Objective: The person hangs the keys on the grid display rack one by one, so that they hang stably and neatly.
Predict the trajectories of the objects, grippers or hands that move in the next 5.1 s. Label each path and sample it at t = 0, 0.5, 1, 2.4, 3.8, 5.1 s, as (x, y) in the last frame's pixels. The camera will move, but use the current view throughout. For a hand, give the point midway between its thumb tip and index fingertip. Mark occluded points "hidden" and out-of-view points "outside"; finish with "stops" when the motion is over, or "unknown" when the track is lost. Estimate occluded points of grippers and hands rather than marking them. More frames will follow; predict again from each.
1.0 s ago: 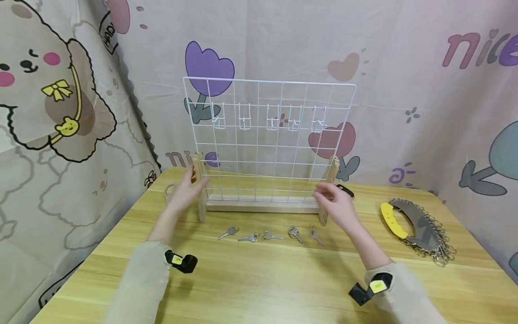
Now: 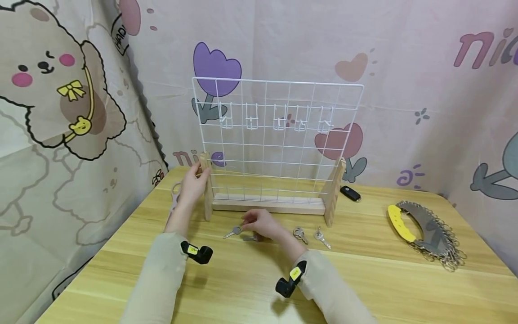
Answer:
silver key with round head: (235, 231) (234, 232) (239, 230) (224, 153) (218, 136) (224, 133)
right hand: (235, 226) (235, 232) (239, 224) (217, 140) (214, 120) (270, 175)

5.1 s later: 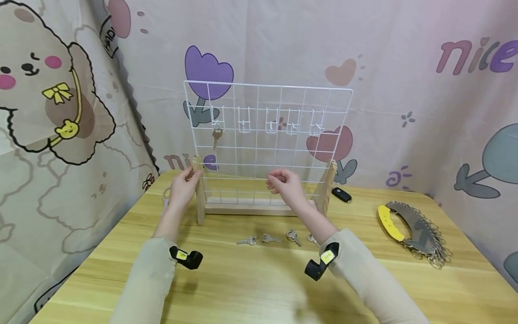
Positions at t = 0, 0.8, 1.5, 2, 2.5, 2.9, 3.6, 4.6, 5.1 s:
silver key with small ring: (248, 241) (248, 241) (247, 242) (254, 230) (261, 202) (251, 180) (245, 144) (245, 142) (244, 138)
right hand: (263, 177) (251, 229) (248, 240) (251, 227) (253, 196) (246, 167) (239, 129) (241, 133) (255, 163)

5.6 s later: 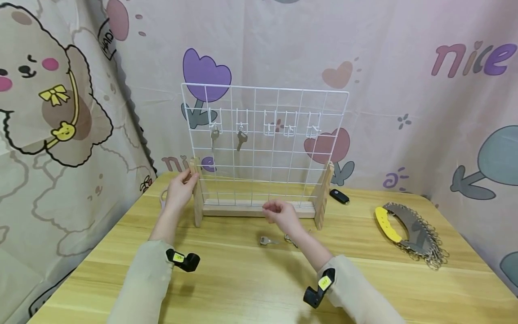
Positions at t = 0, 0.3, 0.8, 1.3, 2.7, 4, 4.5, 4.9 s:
silver key with squarish head: (268, 241) (268, 241) (267, 242) (265, 242) (264, 190) (265, 143) stops
right hand: (258, 211) (257, 230) (254, 244) (254, 246) (258, 178) (262, 128) stops

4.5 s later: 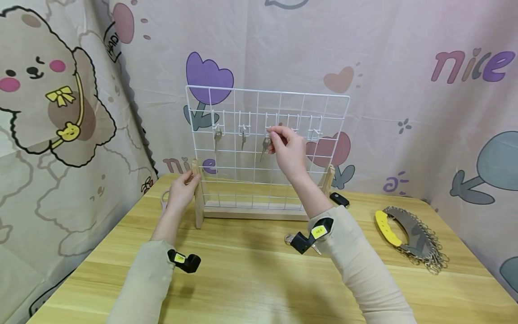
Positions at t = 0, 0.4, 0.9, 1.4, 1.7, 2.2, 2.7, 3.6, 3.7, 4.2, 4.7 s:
silver key with large ring: (290, 240) (290, 240) (290, 240) (290, 240) (290, 240) (290, 240) (294, 241) (293, 247) (293, 248) (290, 252) (289, 253)
right hand: (264, 131) (265, 131) (263, 133) (267, 149) (277, 173) (284, 217) (283, 234) (284, 247) (285, 248) (286, 248) (283, 252)

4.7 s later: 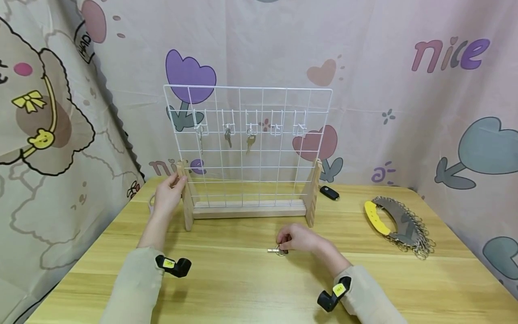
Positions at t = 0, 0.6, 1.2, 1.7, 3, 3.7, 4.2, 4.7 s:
silver key with large ring: (278, 250) (279, 247) (283, 235) (282, 213) (276, 142) (281, 140) (276, 141) (276, 141)
right hand: (274, 250) (275, 243) (277, 229) (281, 204) (280, 130) (279, 140) (300, 170) (316, 208)

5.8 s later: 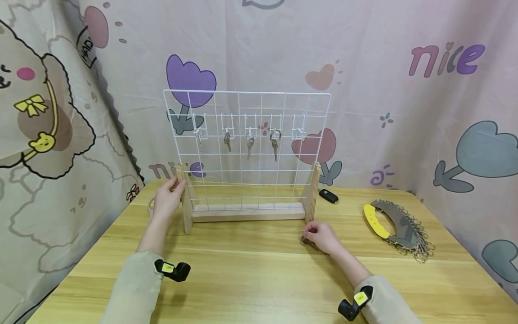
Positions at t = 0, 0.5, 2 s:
shiny silver key with ring: (308, 241) (312, 222) (303, 147)
right hand: (300, 236) (307, 214) (302, 130)

